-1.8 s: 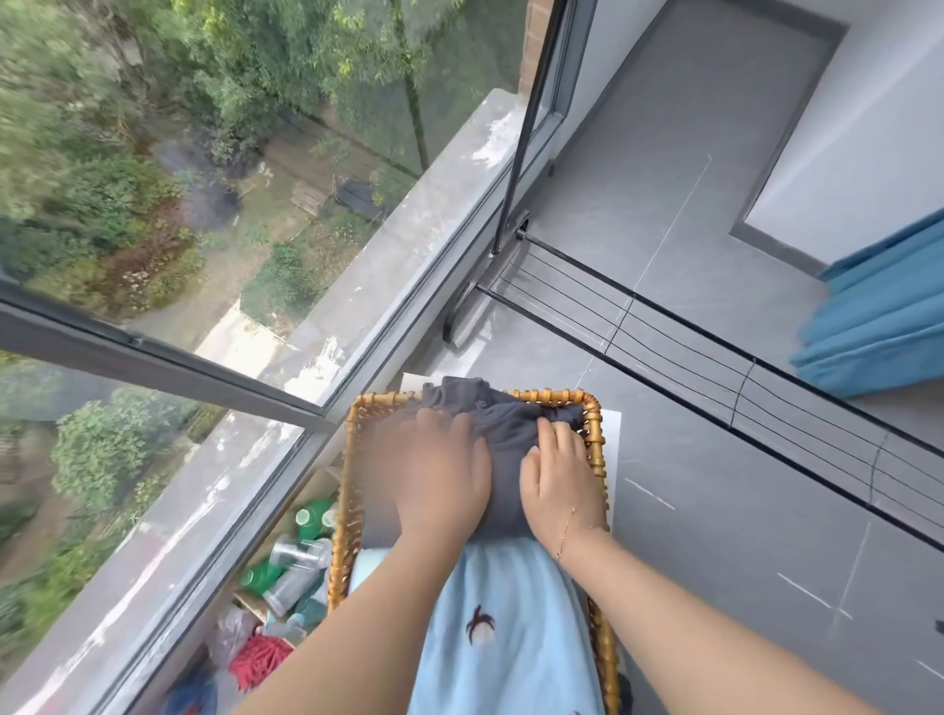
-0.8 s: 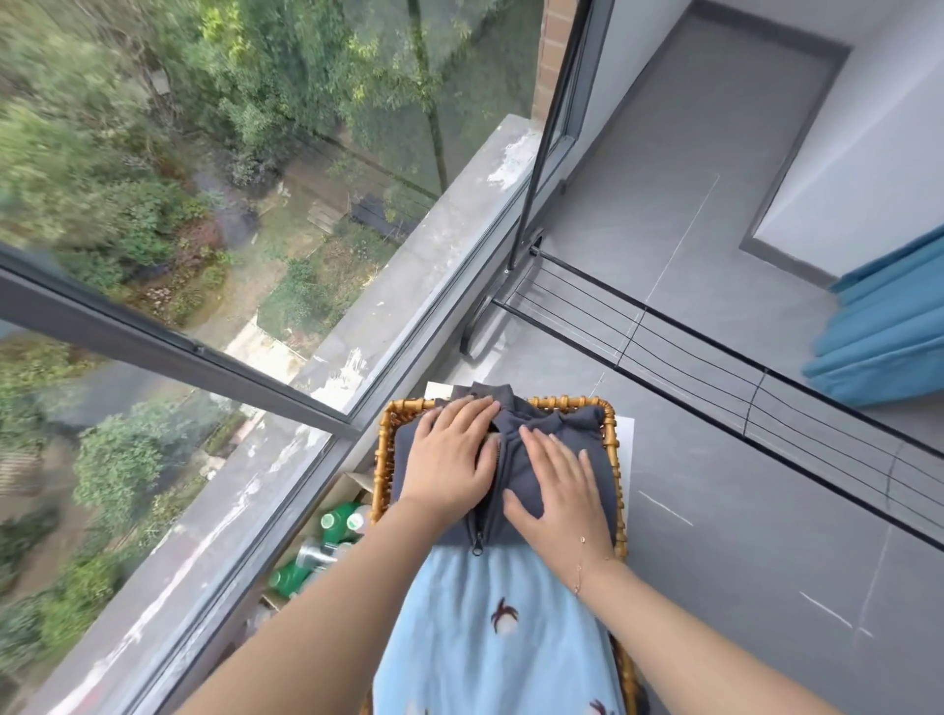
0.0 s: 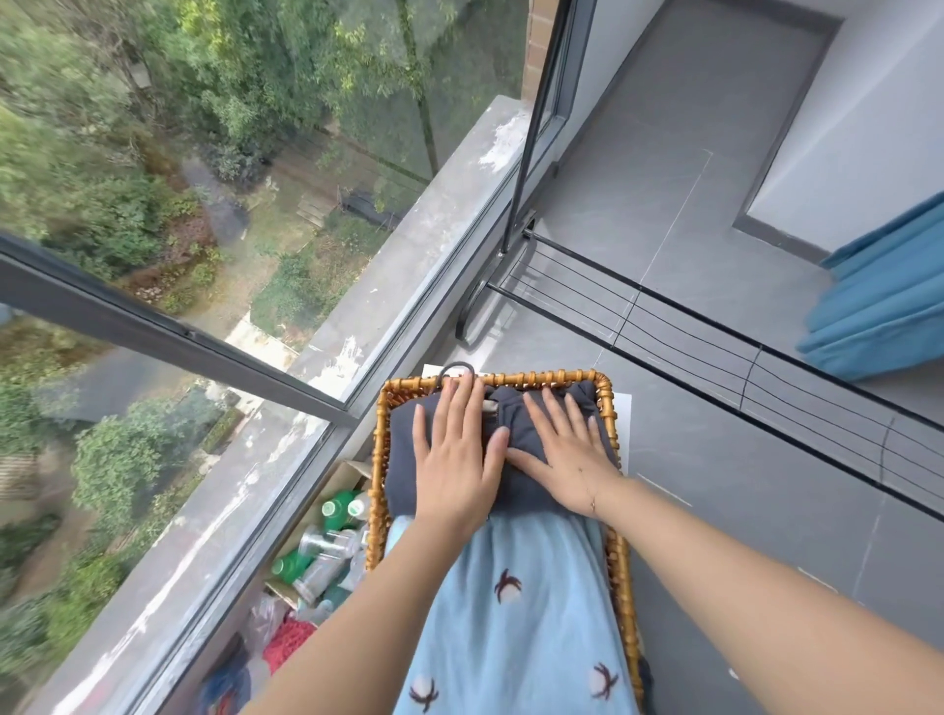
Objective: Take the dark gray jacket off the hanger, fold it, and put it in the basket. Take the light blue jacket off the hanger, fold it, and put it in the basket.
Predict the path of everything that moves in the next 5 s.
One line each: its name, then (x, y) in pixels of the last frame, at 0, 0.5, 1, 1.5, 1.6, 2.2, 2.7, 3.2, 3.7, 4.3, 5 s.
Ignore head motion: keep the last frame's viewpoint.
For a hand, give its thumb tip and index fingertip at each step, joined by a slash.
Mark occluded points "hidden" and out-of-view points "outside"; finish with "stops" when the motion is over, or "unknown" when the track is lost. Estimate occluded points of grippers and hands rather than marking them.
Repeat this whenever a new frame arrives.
dark gray jacket: (499, 450) (497, 449) (496, 458) outside outside outside hidden hidden hidden hidden hidden
left hand: (493, 423)/(475, 379) (489, 430)/(461, 390) (489, 438)/(459, 398) (645, 577)/(644, 509) (748, 652)/(732, 559) unknown
right hand: (505, 448)/(528, 389) (501, 442)/(526, 387) (511, 454)/(524, 401) (886, 516)/(789, 500) outside/(896, 544) unknown

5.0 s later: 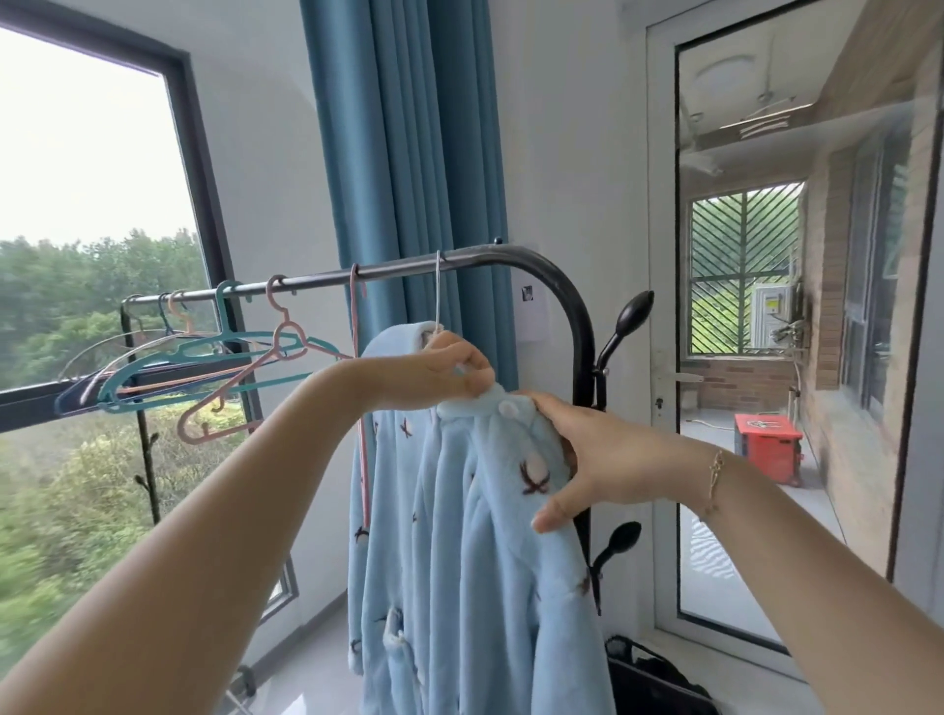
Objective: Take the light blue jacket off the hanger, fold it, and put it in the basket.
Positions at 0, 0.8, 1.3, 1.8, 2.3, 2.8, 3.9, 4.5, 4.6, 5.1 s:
light blue fleece jacket: (465, 538) (474, 542) (465, 550) (488, 566) (484, 577) (488, 582) (483, 608) (510, 579) (512, 574) (508, 533)
white plastic hanger: (440, 346) (463, 360) (458, 361) (463, 363) (471, 367) (478, 368) (511, 371) (524, 335) stops
left hand: (487, 376)/(493, 388) (497, 368)/(492, 390) (486, 365)/(480, 386) (533, 439)/(531, 449) (530, 430)/(532, 443) (547, 427)/(546, 439) (570, 361)/(569, 391) (477, 427)/(452, 395) (471, 431)/(435, 414) (460, 407)/(464, 360)
right hand: (527, 530)/(495, 404) (520, 516)/(532, 487) (524, 559)/(528, 496) (534, 531)/(545, 480) (544, 580)/(556, 532) (589, 548)/(585, 534) (611, 610)/(619, 653) (564, 501)/(590, 521) (552, 493)/(579, 513) (517, 484)/(524, 471)

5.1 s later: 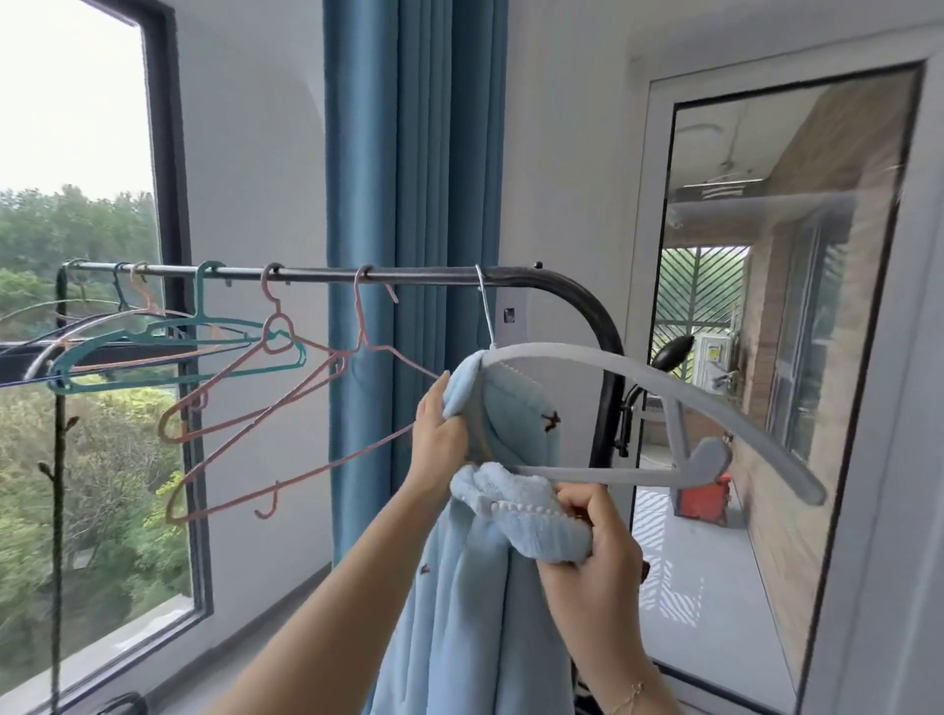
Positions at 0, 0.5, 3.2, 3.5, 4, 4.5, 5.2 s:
light blue fleece jacket: (479, 568) (451, 600) hidden hidden hidden hidden hidden
left hand: (462, 433)/(468, 381) (412, 489)/(431, 473) unknown
right hand: (530, 528)/(547, 516) (508, 542)/(512, 522) unknown

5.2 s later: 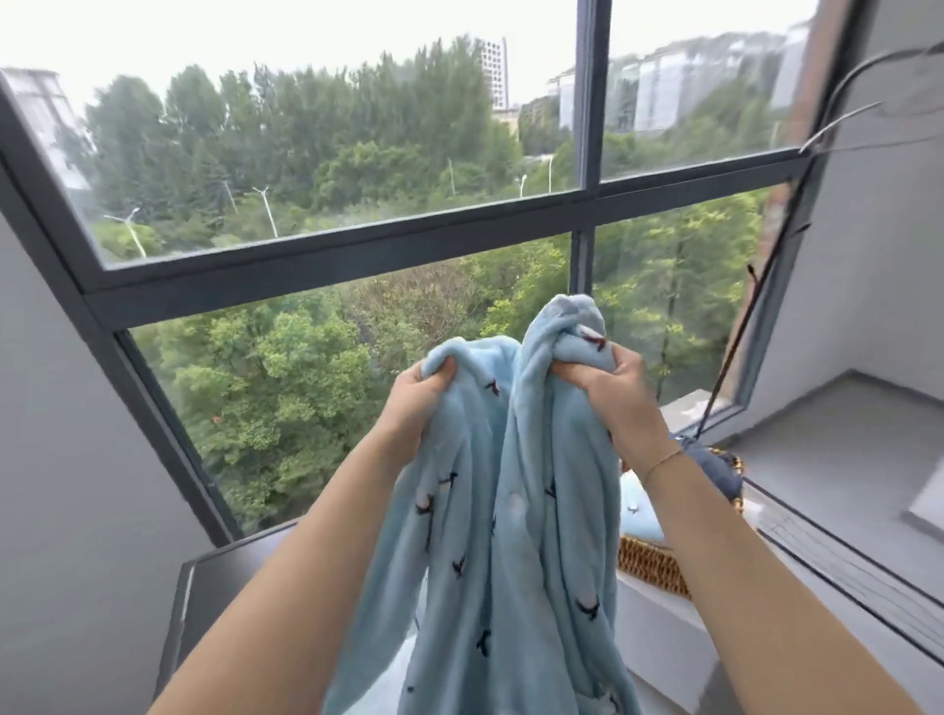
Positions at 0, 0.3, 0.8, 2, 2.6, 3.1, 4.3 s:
light blue fleece jacket: (501, 523) (587, 438) (381, 447) (279, 698) outside outside outside
left hand: (454, 361)/(467, 368) (537, 263)/(551, 246) (205, 366)/(211, 327) outside outside outside outside
right hand: (551, 361)/(556, 362) (664, 258)/(670, 267) (347, 379)/(346, 369) outside outside (414, 659)/(430, 632) outside

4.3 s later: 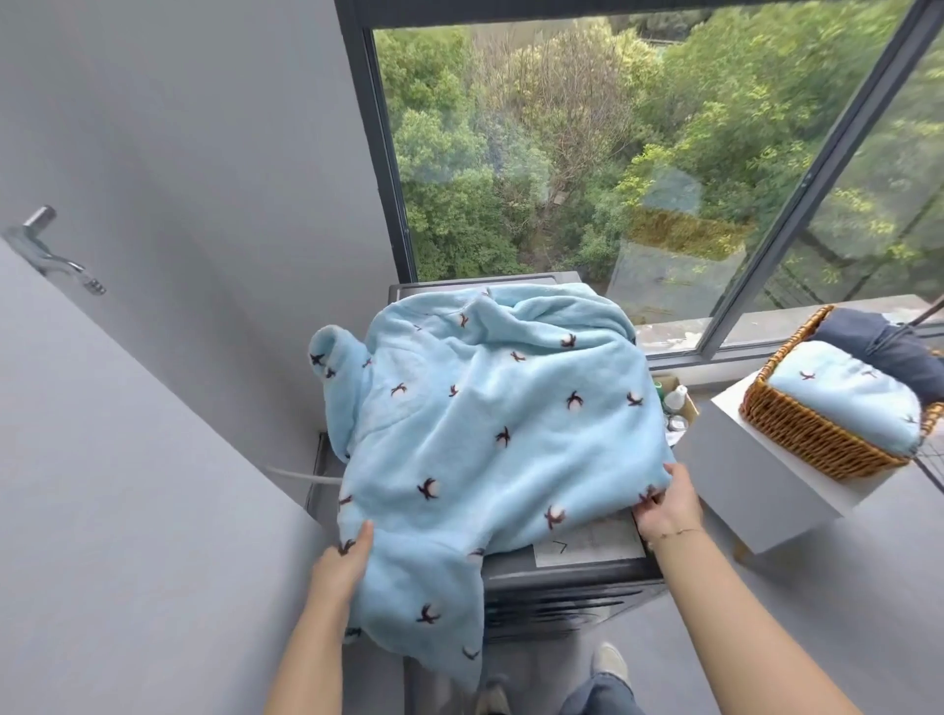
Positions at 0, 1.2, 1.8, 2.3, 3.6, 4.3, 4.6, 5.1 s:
light blue fleece jacket: (494, 435) (496, 417) (503, 429) (499, 370) (510, 363) (505, 355) (508, 357) (515, 322)
left hand: (374, 520)/(367, 550) (344, 491)/(357, 492) (374, 492)/(387, 502) (346, 404)/(379, 416) (375, 412)/(386, 411) (384, 387)/(394, 401) (428, 410)/(405, 428) (353, 331)/(349, 330)
right hand: (651, 464)/(645, 464) (648, 431)/(656, 424) (642, 460)/(658, 455) (621, 388)/(596, 408) (658, 405)/(685, 379) (612, 350)/(596, 327) (637, 419)/(634, 420) (635, 335)/(645, 330)

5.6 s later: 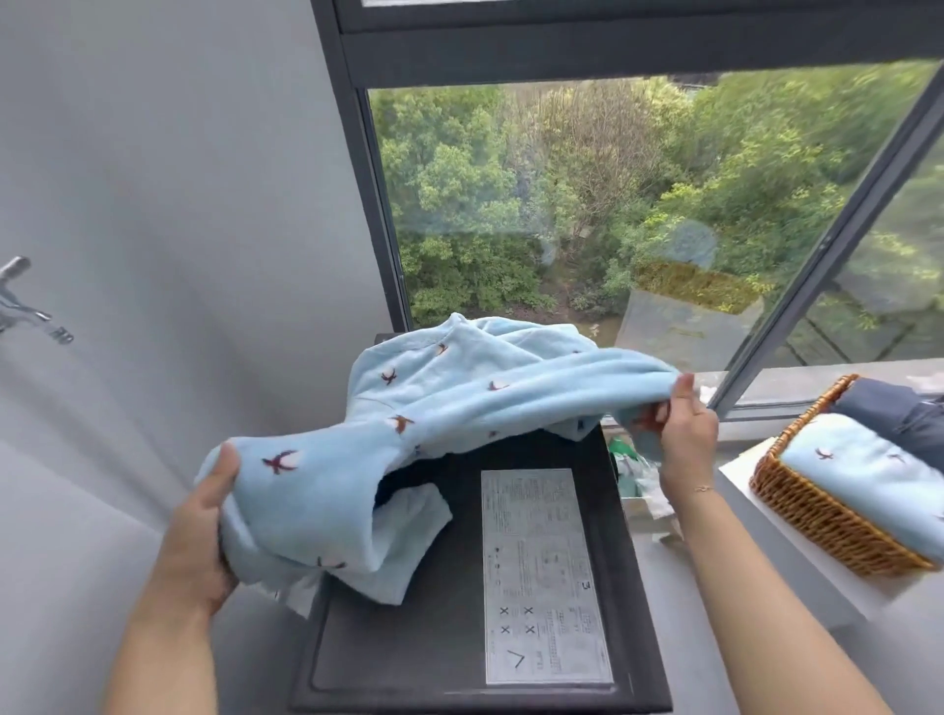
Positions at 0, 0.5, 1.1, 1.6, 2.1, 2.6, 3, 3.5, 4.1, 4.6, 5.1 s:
light blue fleece jacket: (435, 413) (437, 433) (464, 474) (454, 274) (472, 443) (465, 475) (471, 529) (478, 464) (482, 459) (480, 462) (513, 434)
left hand: (241, 445)/(293, 454) (232, 489)/(276, 497) (344, 544)/(352, 543) (257, 218)/(293, 233) (366, 483)/(390, 477) (278, 563)/(326, 511) (323, 668)/(345, 631) (369, 501)/(360, 513) (346, 376)/(373, 364) (569, 448)/(573, 431) (613, 457)/(600, 455)
right hand: (685, 382)/(655, 408) (691, 442)/(670, 443) (623, 519)/(603, 521) (614, 249)/(597, 261) (613, 462)/(615, 459) (664, 505)/(668, 478) (698, 623)/(699, 633) (608, 470)/(633, 459) (650, 519)/(645, 494) (674, 489)/(669, 489) (729, 439)/(710, 475)

